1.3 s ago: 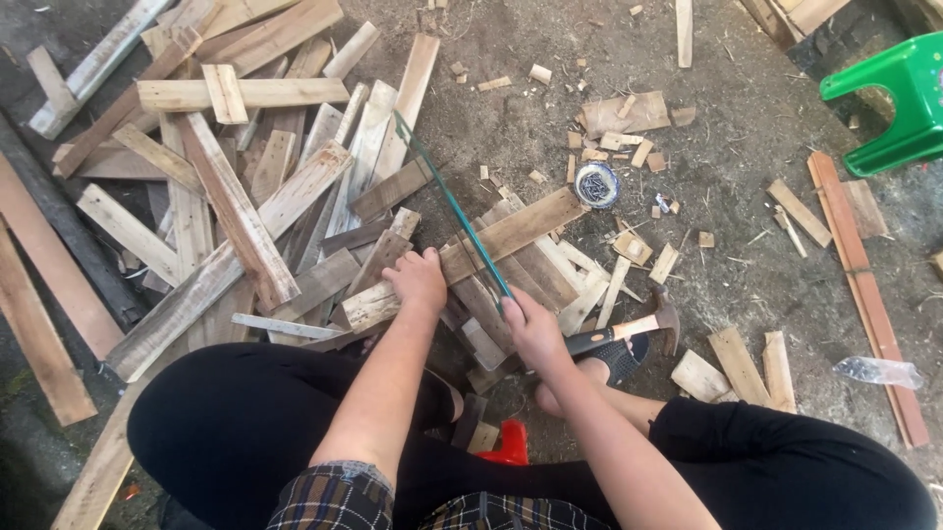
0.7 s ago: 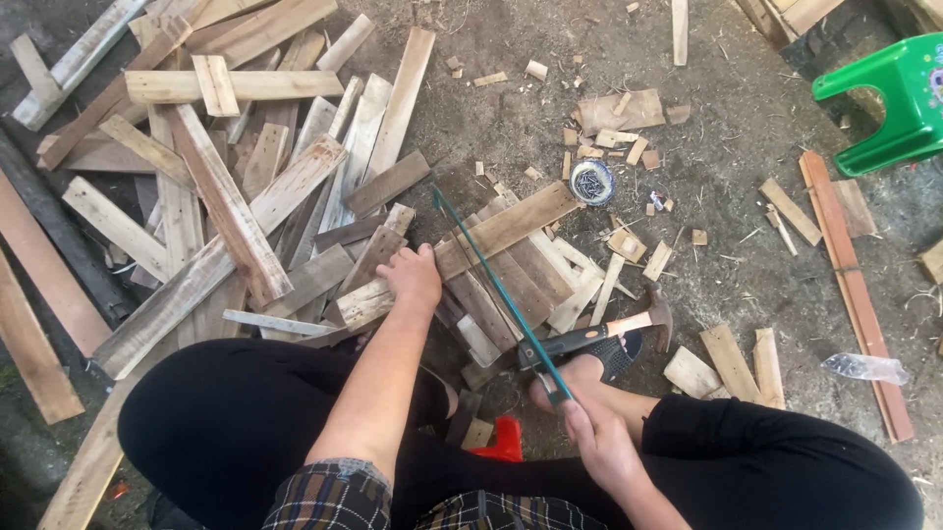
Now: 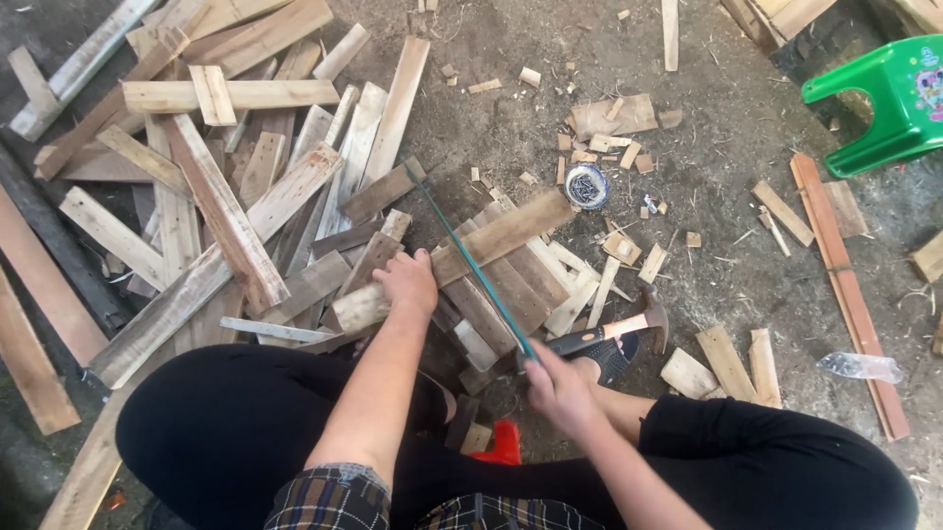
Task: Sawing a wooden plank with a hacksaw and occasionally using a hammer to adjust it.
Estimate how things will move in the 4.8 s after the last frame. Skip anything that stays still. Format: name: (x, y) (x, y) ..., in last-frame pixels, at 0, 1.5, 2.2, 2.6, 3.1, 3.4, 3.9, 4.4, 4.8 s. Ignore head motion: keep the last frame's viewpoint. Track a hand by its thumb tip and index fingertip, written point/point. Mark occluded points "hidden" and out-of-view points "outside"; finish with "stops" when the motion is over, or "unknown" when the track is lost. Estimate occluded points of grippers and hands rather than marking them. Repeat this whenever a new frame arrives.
teal hacksaw: (474, 269) (449, 218) (457, 207) (474, 213) (464, 235) (466, 222) (486, 258) (508, 285) (499, 281)
long tan wooden plank: (457, 258) (453, 257) (455, 250) (466, 241) (467, 249) stops
left hand: (418, 268)/(418, 263) (354, 294)/(347, 287) (350, 275)/(349, 276) (368, 271)/(370, 275) (446, 253)/(443, 255) (449, 254)/(446, 256) (442, 253)/(438, 256) (414, 275)/(411, 259) (412, 274)/(409, 263)
right hand: (529, 364)/(520, 341) (501, 317)/(494, 298) (508, 316)/(501, 296) (529, 317)/(513, 304) (511, 340)/(507, 312) (514, 319)/(510, 300) (537, 359)/(532, 343) (572, 387)/(555, 387) (558, 384)/(545, 366)

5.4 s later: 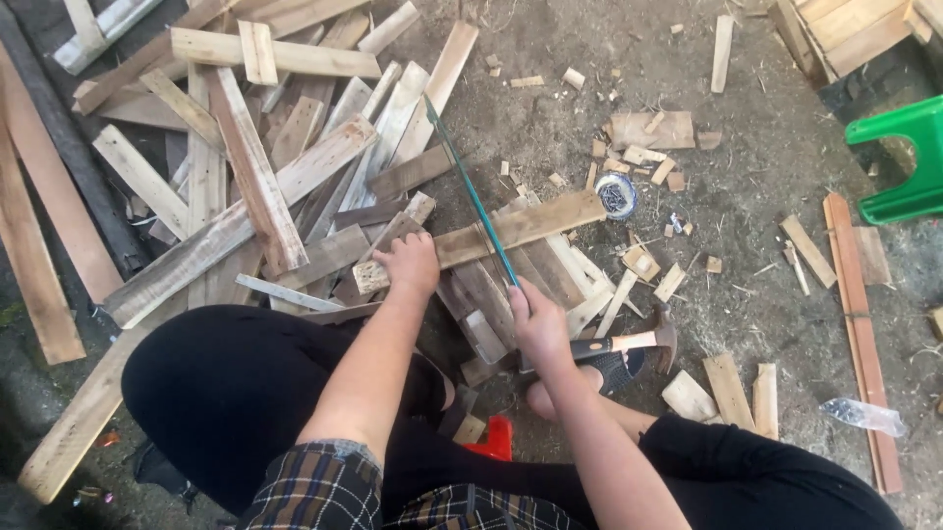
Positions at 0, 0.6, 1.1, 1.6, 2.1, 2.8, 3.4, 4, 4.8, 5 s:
teal hacksaw: (476, 206) (522, 290) (481, 219) (517, 280) (474, 200) (506, 254) (506, 248) (492, 258) (479, 239) (480, 242)
long tan wooden plank: (480, 240) (478, 242) (476, 244) (478, 239) (479, 236) (478, 238) (479, 241) (473, 235) (460, 226) (464, 230)
right hand: (515, 298)/(513, 282) (571, 403)/(564, 425) (516, 307)/(513, 294) (574, 395)/(557, 397) (506, 275)/(504, 268) (548, 337)/(540, 332) (549, 329)/(539, 322) (529, 360)/(527, 336) (533, 328)/(527, 313) (531, 335)/(531, 320)

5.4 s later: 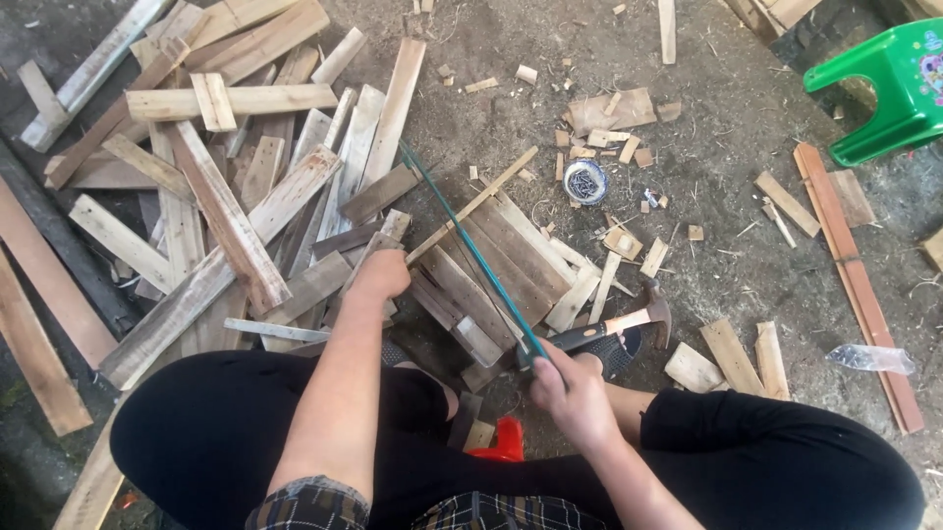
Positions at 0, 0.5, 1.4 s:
teal hacksaw: (471, 255) (496, 281) (469, 247)
long tan wooden plank: (442, 231) (455, 247) (451, 247)
right hand: (541, 361)/(530, 343) (569, 387)/(555, 391) (527, 334)/(517, 317)

